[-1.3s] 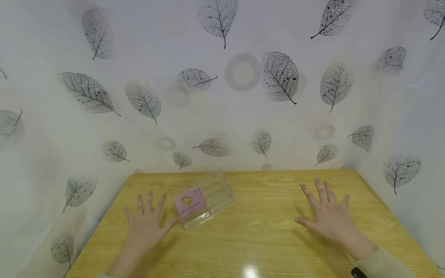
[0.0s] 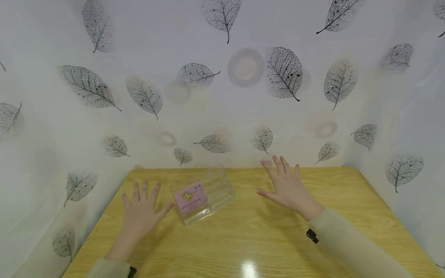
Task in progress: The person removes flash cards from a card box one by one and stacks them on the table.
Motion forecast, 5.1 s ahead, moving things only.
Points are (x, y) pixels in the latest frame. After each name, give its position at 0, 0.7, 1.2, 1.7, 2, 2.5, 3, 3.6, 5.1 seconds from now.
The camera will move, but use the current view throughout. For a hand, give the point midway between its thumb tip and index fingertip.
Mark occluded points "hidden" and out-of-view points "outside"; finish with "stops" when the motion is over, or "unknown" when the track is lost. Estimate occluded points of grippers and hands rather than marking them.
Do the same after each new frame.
clear plastic card box: (204, 195) (204, 195) (204, 195) (204, 195) (203, 195) (203, 195) (206, 194) (212, 195) (233, 198)
pink flash card with yellow picture: (191, 198) (191, 198) (191, 198) (191, 198) (191, 198) (191, 197) (195, 196) (201, 196) (222, 199)
right hand: (260, 176) (241, 175) (229, 173) (223, 173) (218, 175) (218, 176) unknown

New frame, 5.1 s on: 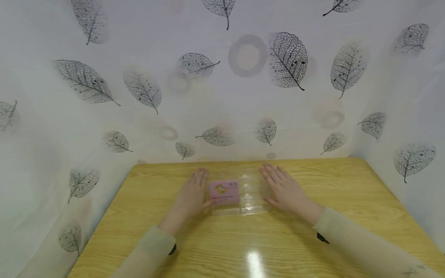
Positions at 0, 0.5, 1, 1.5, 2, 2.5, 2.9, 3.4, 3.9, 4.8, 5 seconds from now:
clear plastic card box: (236, 192) (242, 195) (247, 196) stops
pink flash card with yellow picture: (225, 193) (231, 195) (235, 196) (237, 197) stops
left hand: (212, 186) (218, 188) (222, 189) (225, 190) (227, 190) (227, 189) (225, 186) (223, 181) (223, 180) (230, 186) (230, 186)
right hand: (261, 184) (269, 187) (274, 190) (277, 191) (272, 191) (269, 192) stops

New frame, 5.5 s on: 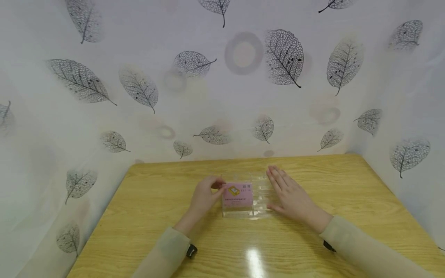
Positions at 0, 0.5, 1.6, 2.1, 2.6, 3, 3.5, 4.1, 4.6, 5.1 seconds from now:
pink flash card with yellow picture: (238, 195) (238, 194) (237, 193) (234, 190) (233, 185) (230, 182) (219, 183) (207, 187) (203, 195) (201, 202)
left hand: (225, 186) (226, 187) (223, 184) (222, 182) (221, 179) (216, 175) (206, 174) (195, 178) (192, 185) (190, 193)

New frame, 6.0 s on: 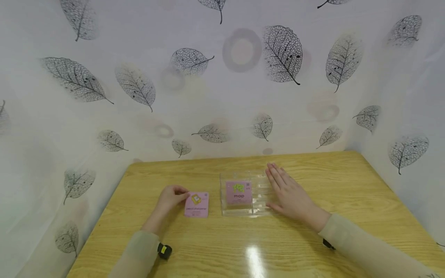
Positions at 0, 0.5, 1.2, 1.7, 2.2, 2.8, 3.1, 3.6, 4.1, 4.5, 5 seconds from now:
left hand: (188, 195) (187, 195) (187, 191) (190, 188) (194, 186) (202, 186) (207, 186) (213, 185) (220, 184) (223, 185) (224, 184)

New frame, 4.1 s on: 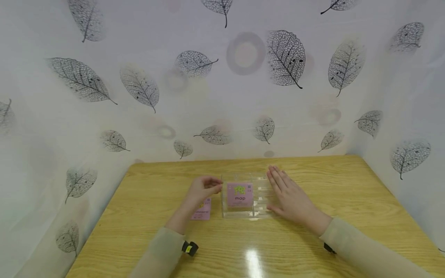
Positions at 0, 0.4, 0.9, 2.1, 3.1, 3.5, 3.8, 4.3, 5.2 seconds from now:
pink "map" flash card: (240, 195) (240, 195) (240, 195) (240, 195) (238, 194) (237, 193) (236, 191) (234, 188) (225, 182)
left hand: (222, 186) (225, 186) (226, 186) (227, 187) (227, 185) (225, 183) (224, 181) (221, 179) (212, 175)

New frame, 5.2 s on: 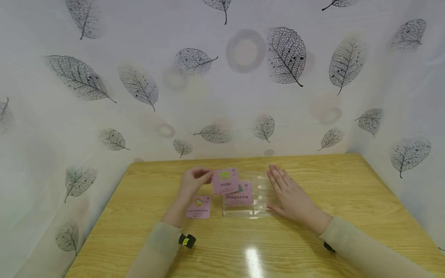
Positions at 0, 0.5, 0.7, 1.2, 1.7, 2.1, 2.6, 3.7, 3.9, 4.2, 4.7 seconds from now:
pink "map" flash card: (225, 181) (219, 180) (216, 181) (209, 183) (204, 187) (201, 191) (197, 197) (197, 203) (197, 204) stops
left hand: (212, 173) (205, 172) (203, 172) (197, 174) (192, 177) (188, 182) (185, 187) (187, 193) stops

